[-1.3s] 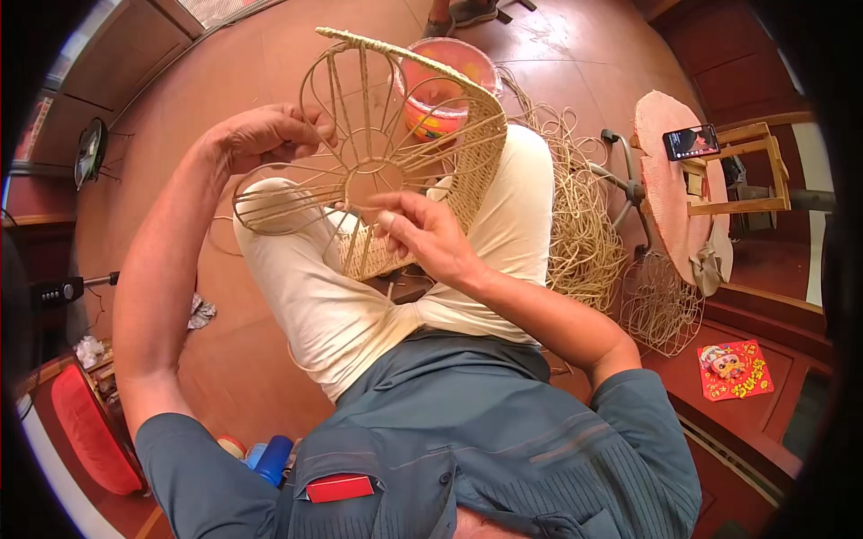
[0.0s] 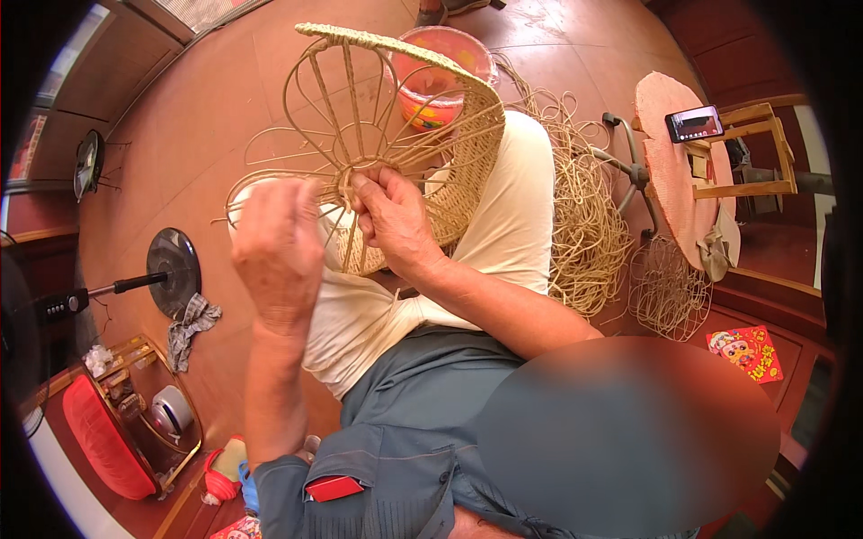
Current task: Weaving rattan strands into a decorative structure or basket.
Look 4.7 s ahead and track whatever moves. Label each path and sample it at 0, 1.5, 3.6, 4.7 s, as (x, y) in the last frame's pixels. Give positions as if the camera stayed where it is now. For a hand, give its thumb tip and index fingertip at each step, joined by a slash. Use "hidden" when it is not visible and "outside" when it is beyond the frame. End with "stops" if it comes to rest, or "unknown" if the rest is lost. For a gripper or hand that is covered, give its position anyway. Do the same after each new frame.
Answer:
long rattan weaving strand: (328, 202) (337, 184) hidden (322, 192)
left hand: (309, 174)/(296, 185) (331, 180)/(330, 184) unknown
right hand: (358, 174)/(348, 182) (363, 186)/(361, 168) (335, 159)/(346, 154) (339, 184)/(335, 163)

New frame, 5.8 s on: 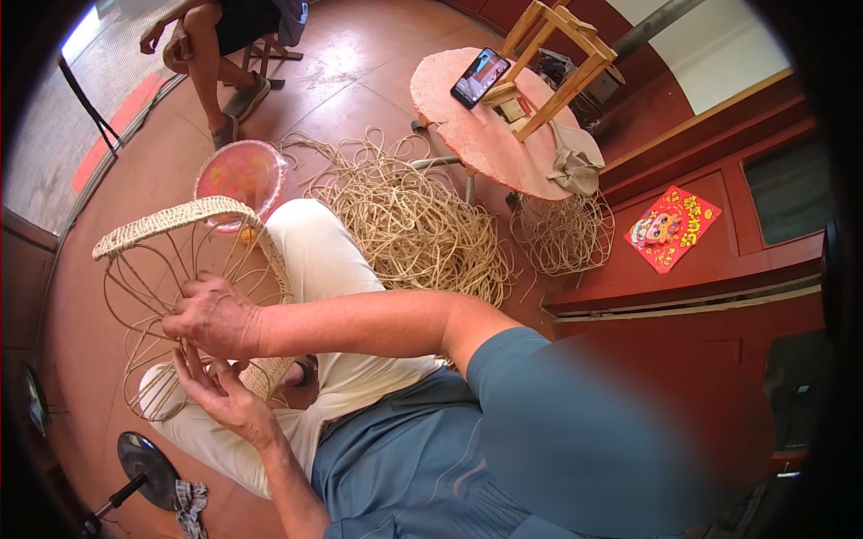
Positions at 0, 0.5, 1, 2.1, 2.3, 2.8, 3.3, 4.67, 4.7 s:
partly woven rattan basket frame: (209, 303) (210, 306) (208, 298) (211, 310) (209, 309) (210, 315) (212, 315) (205, 319) (206, 320)
long rattan weaving strand: (183, 350) (168, 331) (176, 322) (198, 334) (201, 336) (198, 335) (199, 337) (174, 332) (174, 331)
left hand: (216, 358)/(177, 347) (208, 334)/(173, 325) (197, 315)/(187, 313) (199, 338)/(195, 335) (207, 344)/(206, 339) (203, 333)/(211, 332) (203, 340)/(207, 337) (170, 336)/(184, 335) (170, 338)/(184, 338)
right hand: (188, 340)/(182, 332) (187, 332)/(172, 326) (184, 315)/(178, 312) (207, 337)/(187, 319) (200, 319)/(186, 319) (200, 319)/(186, 318) (202, 324)/(186, 318) (192, 332)/(185, 322) (192, 332)/(185, 322)

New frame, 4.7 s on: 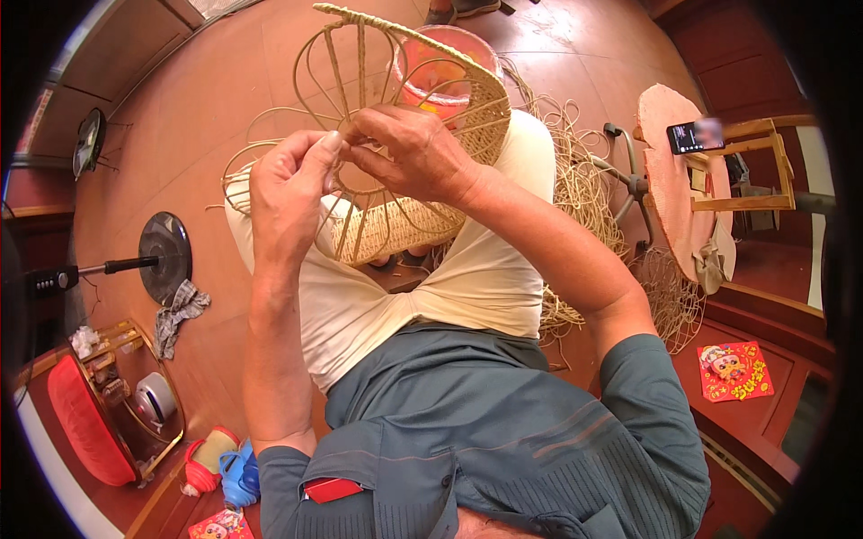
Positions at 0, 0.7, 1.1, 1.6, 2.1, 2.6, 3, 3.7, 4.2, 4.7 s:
partly woven rattan basket frame: (382, 148) (376, 148) (383, 145) (371, 144) (368, 137) (376, 133) (373, 135) (374, 149) stops
long rattan weaving strand: (338, 136) (246, 258) (212, 283) (266, 200) (294, 104) (288, 119) (272, 113) (271, 93) (305, 113) (316, 156)
left hand: (334, 139)/(344, 149) (209, 358)/(207, 370) (153, 449)/(155, 457) (252, 243)/(241, 220) (278, 92)/(268, 91) (256, 171)/(244, 154) (271, 153)/(259, 127) (333, 106)/(316, 85) (313, 161)/(312, 140) (313, 169)/(312, 157)
right hand: (353, 150)/(355, 136) (348, 142)/(360, 129) (345, 142)/(353, 133) (330, 147)/(338, 135) (326, 145)/(330, 132) (321, 148)/(321, 139) (318, 156)/(321, 148) (344, 143)/(347, 137) (353, 140)/(350, 134) (352, 137)/(347, 133)

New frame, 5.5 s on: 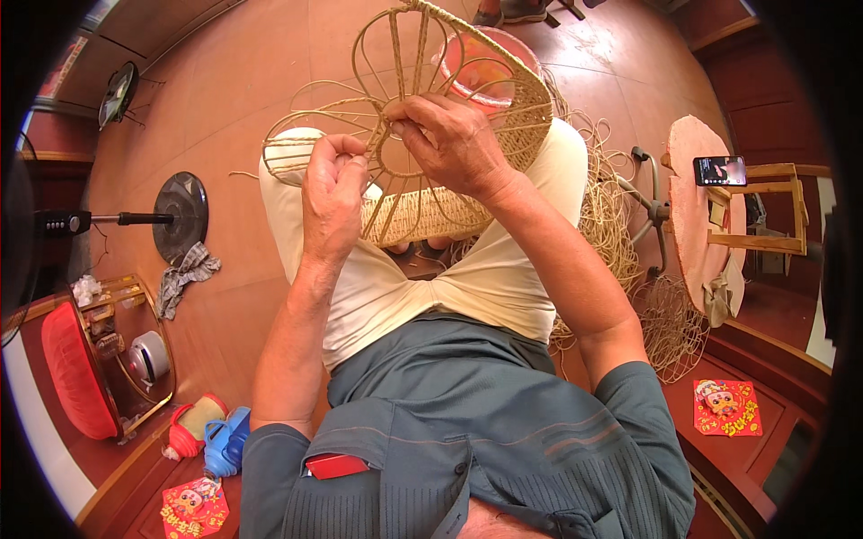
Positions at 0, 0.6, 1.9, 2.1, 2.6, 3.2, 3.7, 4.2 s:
long rattan weaving strand: (371, 143) (367, 146) (318, 149) (314, 134) (325, 134) (322, 139) (288, 150) (271, 147)
left hand: (361, 158)/(363, 147) (357, 159)/(356, 149) (311, 162)/(310, 140) (302, 143)/(300, 135) (293, 151)/(310, 127) (297, 146)/(313, 130) (390, 219)/(384, 205) (306, 172)/(308, 165)
right hand: (401, 128)/(395, 115) (387, 138)/(393, 102) (380, 126)/(380, 82) (380, 128)/(382, 87) (379, 128)/(380, 86) (380, 128)/(380, 87) (380, 142)/(379, 87) (375, 146)/(377, 78)

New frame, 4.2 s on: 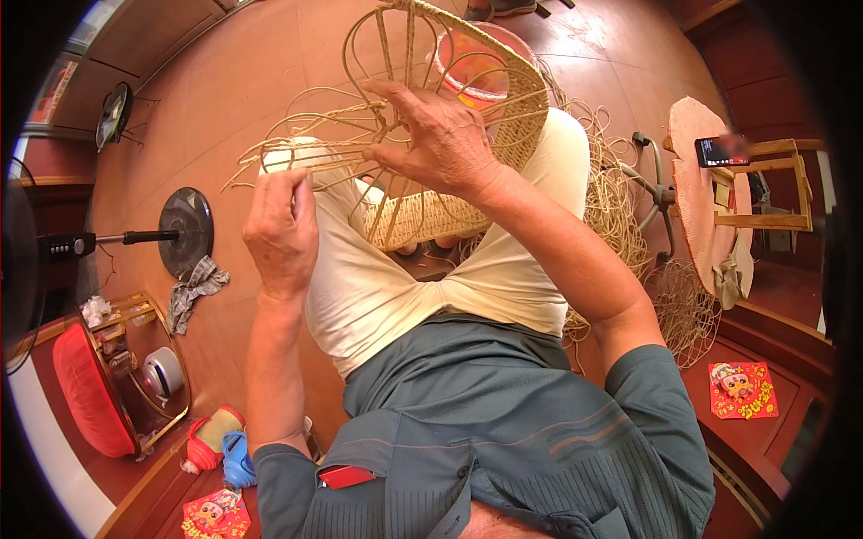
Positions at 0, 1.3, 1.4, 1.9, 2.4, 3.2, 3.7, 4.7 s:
partly woven rattan basket frame: (411, 135) (416, 132) (415, 131) (419, 131) (423, 126) (433, 100) (437, 68) (419, 88)
long rattan weaving strand: (270, 159) (285, 146) (286, 144) (259, 166) (266, 158) (251, 140) (251, 74) (261, 158)
left hand: (306, 181)/(308, 174) (302, 182)/(307, 167) (310, 185)/(315, 171) (393, 201)/(389, 198) (391, 206)/(387, 203) (245, 222)/(221, 197) (241, 172)/(222, 150) (226, 225)/(235, 229)
right hand: (374, 150)/(371, 82) (362, 151)/(358, 95) (361, 151)/(357, 95) (370, 152)/(360, 97) (375, 140)/(362, 118) (426, 61)/outside (446, 32)/outside (435, 54)/(418, 7)

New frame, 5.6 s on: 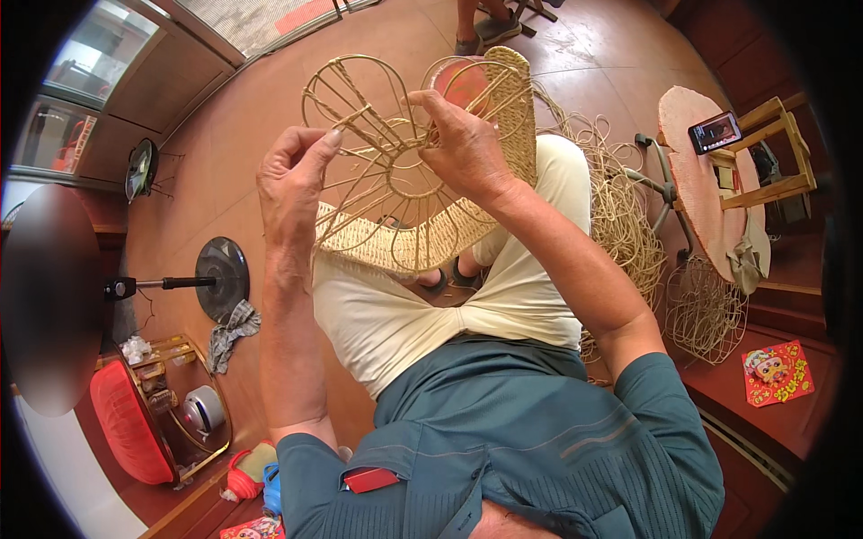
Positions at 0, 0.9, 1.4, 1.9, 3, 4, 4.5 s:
long rattan weaving strand: (337, 129) (242, 185) (329, 125) (275, 145) (330, 152) (345, 181) (332, 204)
left hand: (333, 134)/(334, 142) (153, 271)/(146, 283) (332, 159)/(328, 153) (240, 173)/(241, 178) (294, 177)/(286, 167) (329, 194)/(319, 181) (390, 215)/(386, 207)
right hand: (429, 140)/(413, 101) (424, 137)/(411, 89) (434, 138)/(416, 96) (432, 139)/(416, 96) (411, 146)/(401, 110) (411, 148)/(407, 119) (420, 145)/(413, 120)

